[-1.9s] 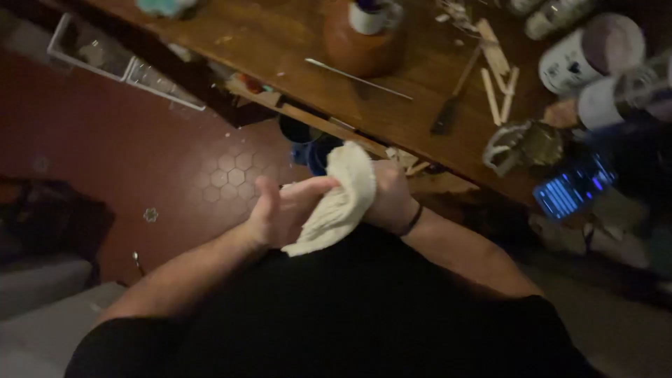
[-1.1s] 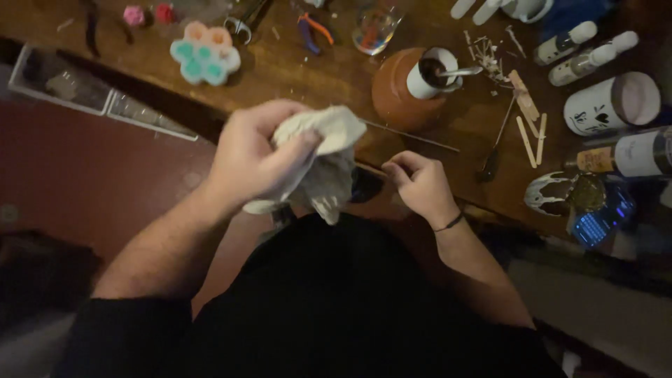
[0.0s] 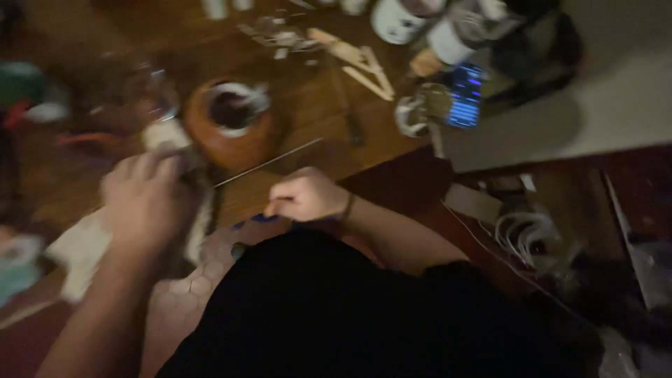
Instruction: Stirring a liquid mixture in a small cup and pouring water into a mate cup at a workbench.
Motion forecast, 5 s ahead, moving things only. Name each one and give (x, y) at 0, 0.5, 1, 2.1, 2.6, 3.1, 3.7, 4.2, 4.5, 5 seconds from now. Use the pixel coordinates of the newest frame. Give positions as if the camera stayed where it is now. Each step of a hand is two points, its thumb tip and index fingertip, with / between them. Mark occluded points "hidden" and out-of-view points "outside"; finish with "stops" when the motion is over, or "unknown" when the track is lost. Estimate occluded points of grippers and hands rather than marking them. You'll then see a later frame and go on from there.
cream cloth towel: (131, 229) (165, 210) stops
small white enamel cup: (233, 109) (233, 109) (233, 109) (221, 112) stops
small metal spoon: (250, 102) (250, 102) hidden (209, 89) (209, 91) (204, 95) (212, 102) (210, 95) (213, 106) (213, 97)
left hand: (187, 181)/(183, 164) (159, 166)/(149, 152) (154, 44)/(154, 46) (211, 141)/(210, 89) (210, 141)/(207, 92) (203, 139)/(198, 93) stops
right hand: (265, 210)/(276, 210) (295, 207)/(305, 209) (291, 177)/(293, 189) (219, 91)/(218, 87) (220, 88)/(218, 85) (214, 95)/(213, 91) (216, 91)/(217, 94) (219, 82)/(222, 86) (217, 90)/(220, 96) (222, 85)/(224, 88)

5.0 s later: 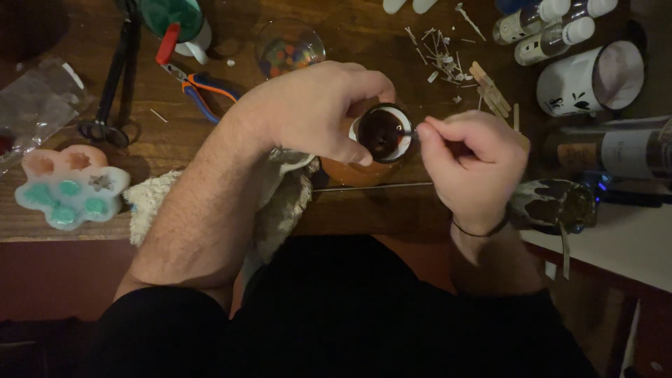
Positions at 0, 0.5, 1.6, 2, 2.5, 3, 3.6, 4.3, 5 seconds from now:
small white enamel cup: (383, 132) (382, 132) (381, 132) (383, 132) (384, 131) (377, 127) (308, 120) (398, 135) (391, 139)
left hand: (362, 163)/(379, 117) (362, 163)/(379, 117) (360, 160)/(380, 117) (362, 160)/(380, 117) (364, 162)/(383, 115) (357, 162)/(386, 107) (297, 146)/(325, 94) (379, 166)/(406, 106) (369, 169)/(390, 121)
right hand: (419, 121)/(423, 129) (413, 118)/(414, 126) (413, 124)/(418, 131) (418, 117)/(421, 130) (415, 117)/(419, 123) (415, 127)/(416, 137) (453, 132)/(441, 146) (433, 134)/(431, 138) (415, 120)/(425, 135)

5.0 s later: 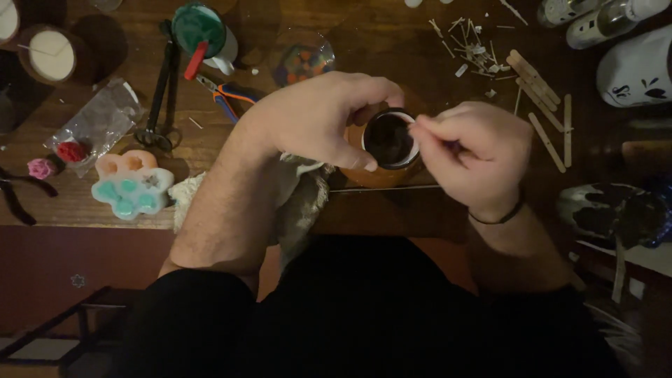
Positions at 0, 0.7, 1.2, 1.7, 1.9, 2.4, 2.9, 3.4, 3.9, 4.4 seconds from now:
small white enamel cup: (392, 139) (390, 140) (388, 139) (389, 139) (390, 138) (372, 133) (354, 133) (373, 137) (399, 141) (393, 140)
small metal spoon: hidden hidden hidden hidden hidden hidden hidden hidden (440, 137) (423, 144)
left hand: (368, 170)/(389, 120) (367, 169)/(388, 122) (367, 169)/(387, 122) (367, 169)/(392, 121) (366, 168)/(390, 124) (352, 167)/(385, 104) (337, 164)/(370, 103) (351, 167)/(387, 103) (366, 179)/(410, 103) (372, 166)/(399, 119)
right hand: (412, 119)/(422, 135) (420, 118)/(428, 133) (413, 119)/(420, 134) (403, 133)/(411, 146) (420, 119)/(425, 133) (418, 142)/(418, 143) (429, 143)/(433, 148) (432, 136)/(435, 134) (466, 130)/(469, 132) (438, 153)/(443, 151)

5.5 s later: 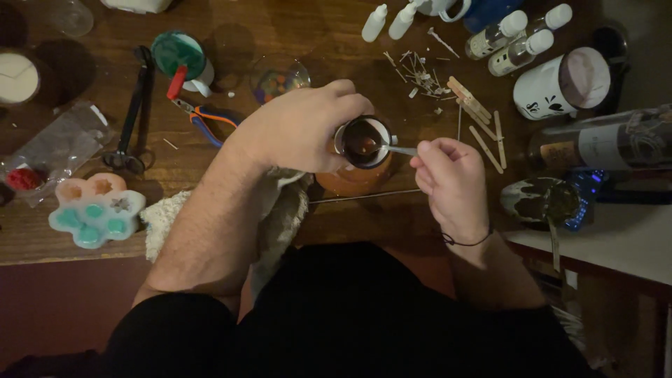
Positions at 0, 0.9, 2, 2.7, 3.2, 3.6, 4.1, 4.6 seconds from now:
small metal spoon: (395, 149) (380, 154) (377, 153) (382, 146) (382, 155) (376, 149) (377, 155) (384, 143)
left hand: (346, 165)/(367, 120) (358, 175)/(374, 110) (359, 174)/(374, 111) (358, 173)/(373, 111) (357, 173)/(372, 111) (356, 174)/(372, 112) stops
right hand: (421, 147)/(427, 165) (391, 152)/(395, 167) (386, 152)/(392, 167) (393, 144)/(398, 161) (395, 149)/(399, 163) (388, 146)/(392, 162) (387, 147)/(395, 164) (398, 140)/(405, 159)

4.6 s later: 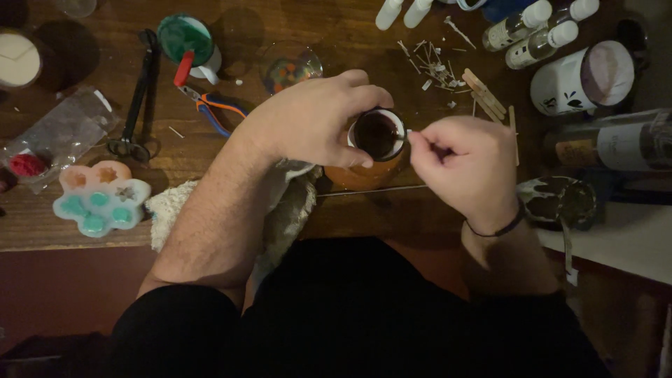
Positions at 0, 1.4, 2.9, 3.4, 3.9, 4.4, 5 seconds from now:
small metal spoon: (400, 136) (390, 149) (395, 133) (384, 147) (399, 135) (386, 139) (399, 132)
right hand: (415, 134)/(421, 155) (401, 139)/(418, 165) (411, 130)/(421, 157) (399, 136)/(425, 169) (410, 127)/(424, 155) (400, 130)/(417, 154) (416, 124)/(432, 151)

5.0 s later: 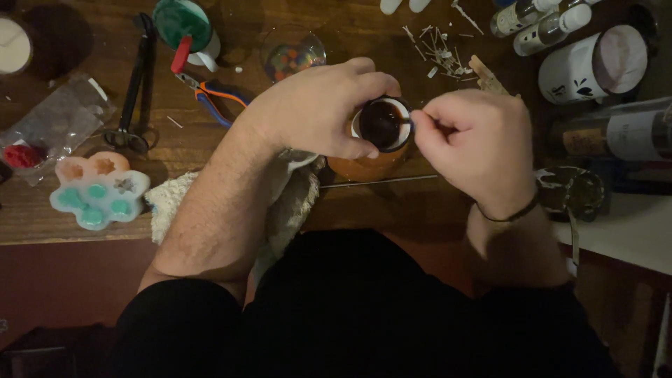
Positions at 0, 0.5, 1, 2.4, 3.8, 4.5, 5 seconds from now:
small metal spoon: (403, 121) (389, 128) (404, 127) (412, 125) (411, 128) (401, 119) (400, 120)
right hand: (421, 112)/(437, 140) (406, 118)/(425, 145) (418, 118)/(431, 141) (437, 126)/(444, 153) (434, 129)/(437, 152) (417, 120)/(431, 149) (415, 118)/(435, 151)

